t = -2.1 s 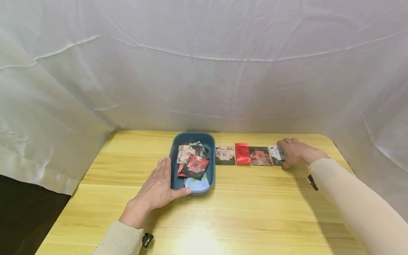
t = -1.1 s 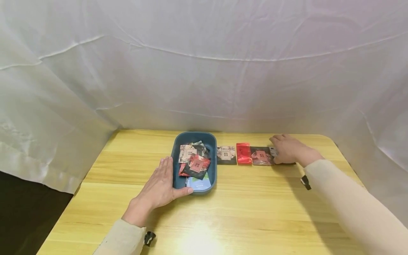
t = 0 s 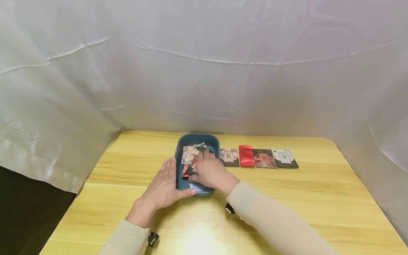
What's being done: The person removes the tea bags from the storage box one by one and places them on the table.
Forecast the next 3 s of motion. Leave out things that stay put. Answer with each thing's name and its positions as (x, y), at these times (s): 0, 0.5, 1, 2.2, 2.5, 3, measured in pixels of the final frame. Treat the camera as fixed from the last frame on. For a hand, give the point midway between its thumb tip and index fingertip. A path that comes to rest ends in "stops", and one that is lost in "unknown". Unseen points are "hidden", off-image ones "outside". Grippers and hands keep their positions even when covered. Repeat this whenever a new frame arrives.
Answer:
dusky red and black tea bag: (193, 166) (191, 166) (192, 167) (192, 166) (195, 164) (211, 165)
right hand: (196, 165) (196, 166) (196, 168) (194, 169) (197, 167) (215, 169)

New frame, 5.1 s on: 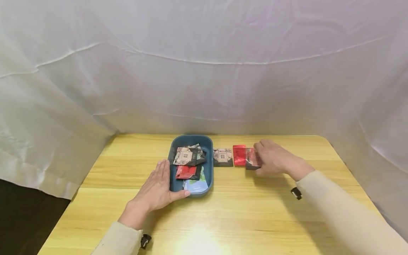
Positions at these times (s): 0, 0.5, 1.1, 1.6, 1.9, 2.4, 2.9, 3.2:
dusky red and black tea bag: (253, 159) (294, 153) (298, 156) (295, 156) (294, 156) (294, 157) (300, 154) (304, 151)
right hand: (257, 161) (297, 154) (302, 157) (300, 156) (299, 157) (299, 159) (284, 146) (264, 145)

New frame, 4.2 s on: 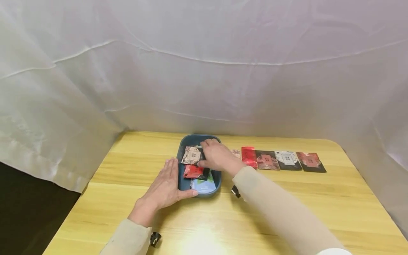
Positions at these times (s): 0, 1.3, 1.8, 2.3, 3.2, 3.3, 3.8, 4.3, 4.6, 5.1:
beige and black tea bag: (193, 155) (191, 156) (193, 157) (201, 154) (240, 172) (238, 176) (231, 181) stops
right hand: (201, 152) (195, 157) (197, 157) (206, 156) (243, 172) (240, 175) (234, 181) (233, 181) (232, 180) (233, 175)

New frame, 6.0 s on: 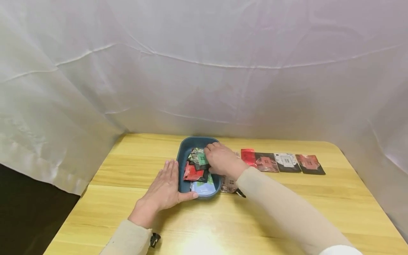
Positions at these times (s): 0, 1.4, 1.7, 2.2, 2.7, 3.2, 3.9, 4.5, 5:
teal green and black tea bag: (200, 159) (199, 160) (198, 159) (198, 158) (204, 158) (225, 161) (256, 177) (258, 184) (255, 184)
right hand: (208, 161) (204, 161) (203, 160) (203, 159) (208, 159) (229, 162) (259, 176) (261, 183) (259, 184)

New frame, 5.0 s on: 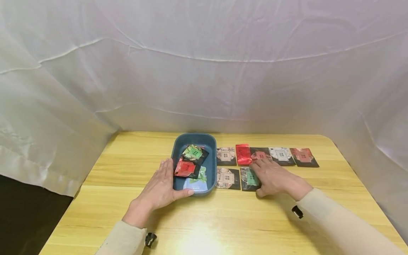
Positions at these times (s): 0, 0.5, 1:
right hand: (254, 179) (254, 180) (245, 169)

